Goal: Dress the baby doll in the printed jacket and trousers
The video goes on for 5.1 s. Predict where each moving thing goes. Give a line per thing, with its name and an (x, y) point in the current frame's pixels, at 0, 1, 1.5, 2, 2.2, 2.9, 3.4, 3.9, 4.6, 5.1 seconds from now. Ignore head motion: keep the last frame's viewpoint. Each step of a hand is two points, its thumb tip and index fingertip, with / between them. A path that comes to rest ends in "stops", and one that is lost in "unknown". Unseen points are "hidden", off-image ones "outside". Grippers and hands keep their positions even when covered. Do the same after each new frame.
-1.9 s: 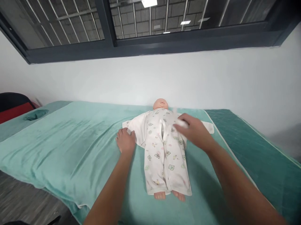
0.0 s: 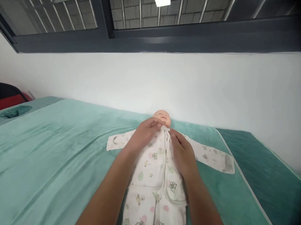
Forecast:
left hand: (161, 124)/(164, 126) (161, 122)/(161, 126) (162, 123)/(162, 127) (165, 123)/(162, 129) (164, 127)/(163, 127) (160, 128)/(163, 128) (159, 128)/(159, 133) (160, 128)/(159, 130) (160, 128)/(162, 125) (160, 128)/(167, 127)
right hand: (171, 135)/(167, 130) (166, 135)/(166, 129) (166, 131)/(161, 125) (165, 135)/(162, 129) (165, 134)/(162, 128) (166, 134)/(163, 130) (166, 135)/(161, 134) (166, 135)/(162, 131) (167, 135)/(162, 130) (171, 133)/(166, 132)

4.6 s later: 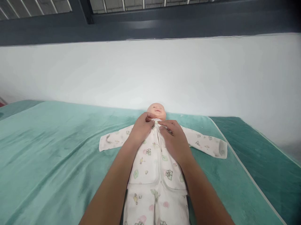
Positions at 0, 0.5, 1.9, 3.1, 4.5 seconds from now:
left hand: (154, 122)/(156, 119) (154, 122)/(162, 120) (156, 132)/(157, 135) stops
right hand: (162, 128)/(157, 124) (167, 126)/(162, 125) (162, 140)/(165, 143) (163, 134)/(160, 134) (161, 138)/(160, 135)

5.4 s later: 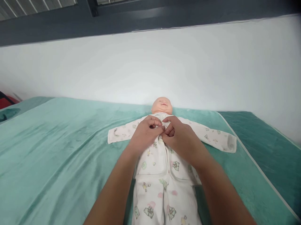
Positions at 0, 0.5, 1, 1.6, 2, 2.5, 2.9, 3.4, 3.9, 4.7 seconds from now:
left hand: (164, 128)/(163, 132) (161, 128)/(158, 132) (164, 143)/(163, 144) (167, 143)/(163, 146) (170, 147)/(165, 148) (170, 145)/(164, 142) (172, 146)/(162, 141) (167, 146)/(164, 144) (166, 147)/(162, 141) (164, 146)/(166, 151)
right hand: (166, 135)/(162, 124) (170, 143)/(171, 141) (171, 146)/(171, 149) (168, 142)/(175, 151) (168, 140)/(175, 148) (166, 138)/(175, 149) (167, 132)/(172, 144) (166, 133)/(170, 144) (165, 135)/(170, 144) (169, 134)/(171, 138)

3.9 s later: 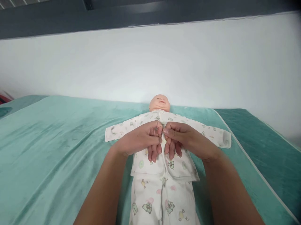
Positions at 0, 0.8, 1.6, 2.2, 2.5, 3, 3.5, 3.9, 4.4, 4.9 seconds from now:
white printed baby trousers: (163, 202) (163, 202) (163, 202) (163, 202) (163, 202) (163, 202) (166, 200) outside outside outside
left hand: (163, 143)/(160, 137) (161, 142)/(164, 147) (123, 139)/(124, 125) (104, 136)/(108, 125) (103, 135)/(108, 124) (109, 147)/(107, 135) (113, 157)/(114, 147) (113, 156)/(115, 148) stops
right hand: (162, 131)/(167, 140) (167, 130)/(168, 134) (188, 133)/(186, 122) (222, 143)/(214, 134) (225, 145)/(215, 134) (218, 166)/(219, 150) outside unknown

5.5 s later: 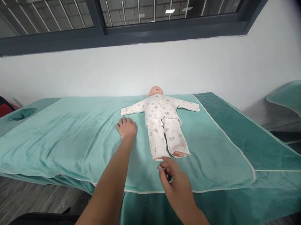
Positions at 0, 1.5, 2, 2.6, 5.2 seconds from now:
left hand: (131, 122)/(131, 120) (131, 122)/(130, 120) (130, 121)/(130, 119) (130, 121)/(129, 120) (168, 148)/(170, 143)
right hand: (161, 170)/(160, 162) (190, 152)/(187, 152) (162, 121)/(159, 118) (169, 111)/(166, 110) (223, 121)/(227, 110)

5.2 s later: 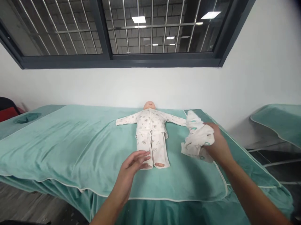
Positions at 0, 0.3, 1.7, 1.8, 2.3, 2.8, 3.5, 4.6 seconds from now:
bundle of white clothes with teal print: (198, 139) (195, 148) (197, 143) stops
left hand: (144, 156)/(148, 152) (138, 133)/(140, 132) (147, 108)/(151, 108) (147, 109)/(151, 108) (147, 109)/(152, 108) (147, 110)/(150, 109) (148, 113)/(151, 111) (148, 113)/(153, 112)
right hand: (196, 137)/(200, 127) (194, 142)/(194, 130) (151, 110)/(149, 109) (151, 110)/(148, 109) (152, 110)/(151, 108) (153, 110)/(151, 108) (153, 114)/(150, 113) (153, 114)/(152, 113)

